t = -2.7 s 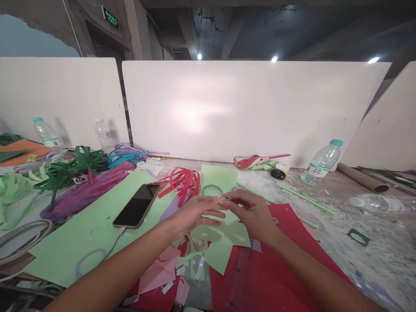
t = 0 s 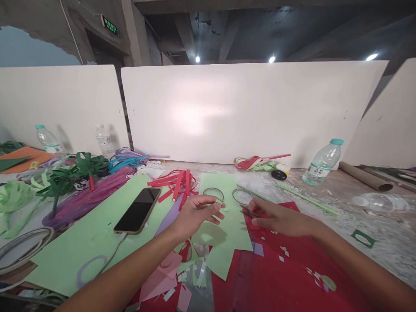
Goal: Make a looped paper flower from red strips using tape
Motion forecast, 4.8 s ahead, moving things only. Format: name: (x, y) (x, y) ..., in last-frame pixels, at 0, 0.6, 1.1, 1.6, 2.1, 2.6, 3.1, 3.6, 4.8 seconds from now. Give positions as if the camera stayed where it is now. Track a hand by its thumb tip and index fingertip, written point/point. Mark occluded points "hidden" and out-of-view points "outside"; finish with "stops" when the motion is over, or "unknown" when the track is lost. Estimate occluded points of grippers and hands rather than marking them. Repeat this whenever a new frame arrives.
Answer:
small light green paper piece: (221, 205) (223, 205) (225, 209) (226, 209) (226, 211) (226, 211) (227, 212) (227, 213) (230, 218)
small dark metal snips: (247, 211) (231, 205) (231, 208) (232, 210) (231, 211) (231, 211) (231, 211) (231, 211) (252, 223)
left hand: (224, 205)/(225, 209) (227, 206)/(227, 210) (228, 212)/(230, 216) (228, 213)/(231, 217) (230, 216)/(233, 219) (230, 215)/(232, 218) (233, 217)/(233, 220) (234, 217)/(232, 222) (229, 216)/(232, 226)
right hand: (254, 219)/(257, 218) (234, 211)/(232, 216) (233, 215)/(233, 218) (233, 216)/(233, 217) (233, 217)/(233, 218) (233, 217)/(236, 223) (234, 216)/(239, 226) (236, 215)/(241, 227) (230, 227)/(229, 227)

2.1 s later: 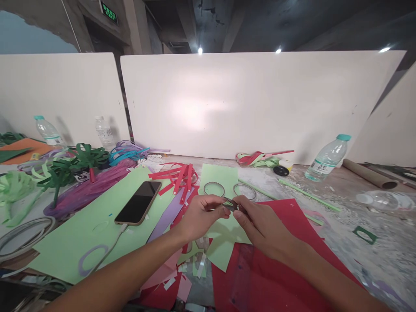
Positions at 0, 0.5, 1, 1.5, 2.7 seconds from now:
small light green paper piece: (227, 205) (227, 204) (228, 206) (228, 207) (231, 212)
small dark metal snips: (232, 205) (232, 204) (232, 205) (232, 205) (253, 217)
right hand: (234, 210)/(234, 212) (234, 211)/(236, 217) (235, 210)/(240, 219) (237, 209)/(241, 221) (231, 221)/(229, 221)

